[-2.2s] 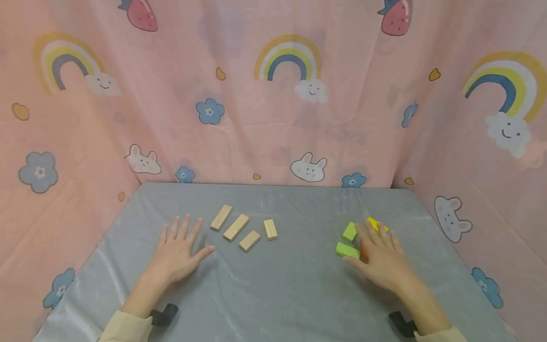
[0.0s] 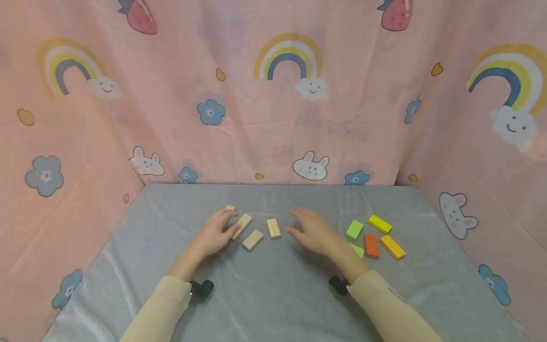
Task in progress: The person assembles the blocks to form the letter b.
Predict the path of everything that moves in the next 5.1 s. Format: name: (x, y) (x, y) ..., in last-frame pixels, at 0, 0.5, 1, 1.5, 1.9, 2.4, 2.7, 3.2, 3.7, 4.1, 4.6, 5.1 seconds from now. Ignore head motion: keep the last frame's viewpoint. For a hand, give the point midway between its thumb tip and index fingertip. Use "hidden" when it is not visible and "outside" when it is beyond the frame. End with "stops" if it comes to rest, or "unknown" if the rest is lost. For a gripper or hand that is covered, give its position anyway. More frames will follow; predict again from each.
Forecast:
short plain wooden block: (273, 228) (273, 228) (273, 228) (273, 228) (273, 229) (273, 229) (272, 230) (273, 232) (275, 235) (275, 239) (276, 247) (277, 260)
right hand: (295, 219) (285, 219) (281, 223) (279, 225) (280, 227) (280, 228) (280, 230) (281, 232) (282, 235) (283, 238) (282, 247) (283, 260)

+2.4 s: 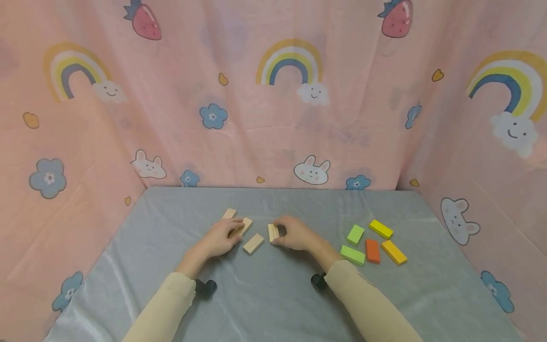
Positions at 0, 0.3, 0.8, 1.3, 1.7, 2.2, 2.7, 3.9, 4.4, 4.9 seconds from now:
short plain wooden block: (273, 233) (273, 234) (274, 235) (276, 238) (276, 242) (277, 250) (277, 264) (271, 284) stops
right hand: (281, 232) (281, 233) (281, 235) (283, 238) (283, 242) (283, 251) (283, 264) (279, 285) (278, 277) (275, 256)

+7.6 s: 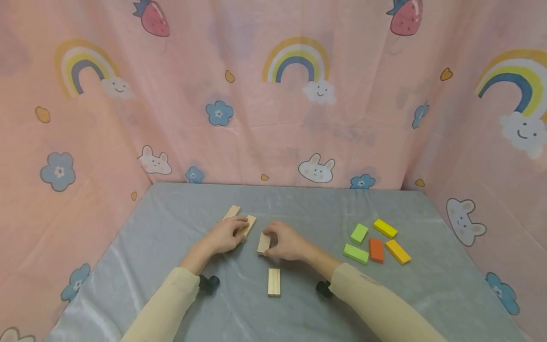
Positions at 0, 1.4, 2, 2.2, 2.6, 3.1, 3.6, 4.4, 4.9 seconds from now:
short plain wooden block: (264, 244) (275, 257) stops
right hand: (271, 243) (282, 257) (282, 258) (282, 258) (282, 258) (283, 259) (282, 263) stops

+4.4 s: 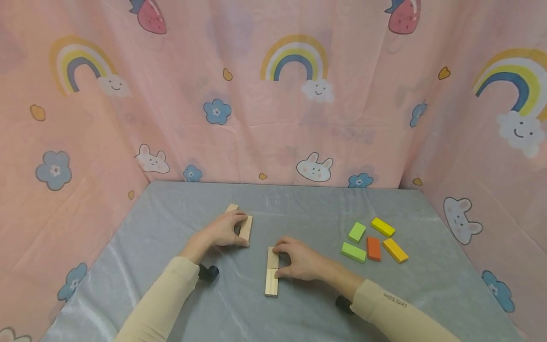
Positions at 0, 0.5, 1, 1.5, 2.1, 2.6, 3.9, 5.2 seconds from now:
long plain wooden block: (245, 229) (246, 229) (250, 229) (255, 227) (261, 226) (265, 226) (273, 232) (273, 234)
left hand: (257, 229) (258, 230) (261, 229) (266, 228) (272, 226) (277, 227) (284, 232) (283, 232)

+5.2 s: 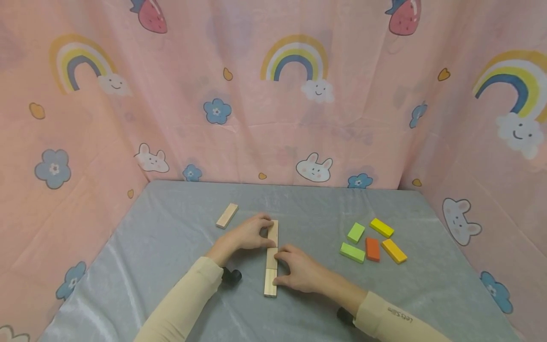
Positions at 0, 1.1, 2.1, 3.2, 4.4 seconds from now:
long plain wooden block: (227, 215) (227, 215) (232, 210) (231, 216) (239, 215)
left hand: (283, 232) (267, 219) (247, 208) (243, 214) (251, 216)

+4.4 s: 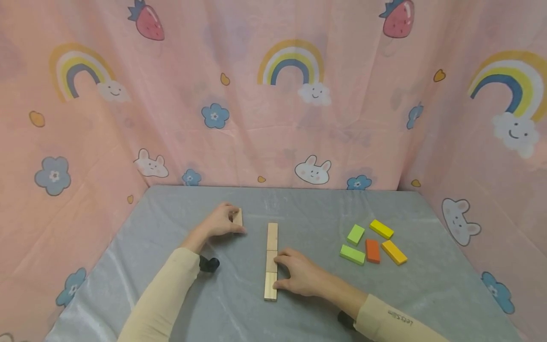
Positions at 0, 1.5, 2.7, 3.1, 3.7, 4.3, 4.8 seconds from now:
long plain wooden block: (238, 219) (255, 213) (265, 206) (270, 206) (272, 209) stops
left hand: (251, 220) (268, 213) (278, 205) (281, 206) stops

